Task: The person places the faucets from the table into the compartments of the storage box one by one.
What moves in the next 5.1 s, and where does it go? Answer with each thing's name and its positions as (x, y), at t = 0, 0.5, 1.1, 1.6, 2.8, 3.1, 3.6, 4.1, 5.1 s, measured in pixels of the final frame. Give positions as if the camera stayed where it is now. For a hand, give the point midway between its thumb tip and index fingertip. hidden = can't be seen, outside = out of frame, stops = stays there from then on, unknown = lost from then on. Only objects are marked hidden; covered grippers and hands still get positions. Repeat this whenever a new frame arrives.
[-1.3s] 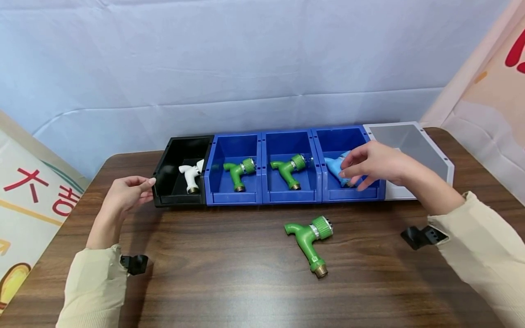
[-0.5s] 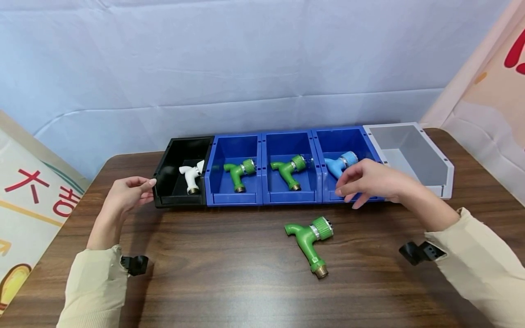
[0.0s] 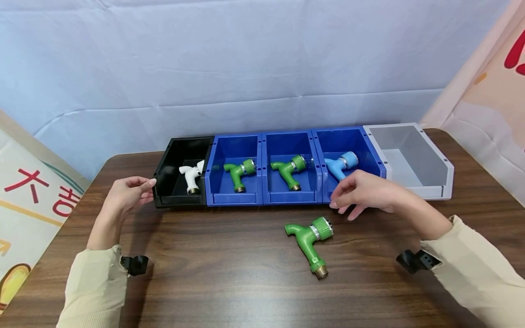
right hand: (337, 206) (332, 217) (331, 225) (330, 227) (332, 230) (333, 229) (331, 229) (329, 229) (336, 221)

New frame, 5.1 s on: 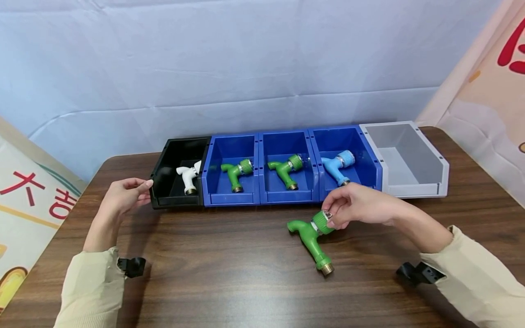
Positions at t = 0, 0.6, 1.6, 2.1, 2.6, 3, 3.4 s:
green plastic faucet: (310, 236) (326, 220) (365, 202) (384, 190) (397, 175) (403, 164) (407, 157)
right hand: (333, 220) (349, 203) (391, 185) (412, 170) (429, 150) (436, 138) (438, 134)

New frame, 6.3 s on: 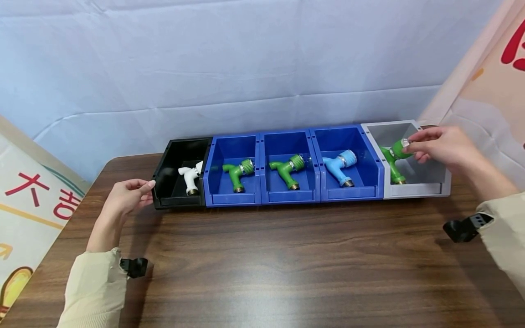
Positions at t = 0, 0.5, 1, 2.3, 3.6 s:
right hand: (409, 143) (407, 146) (405, 147) (415, 147) (413, 160)

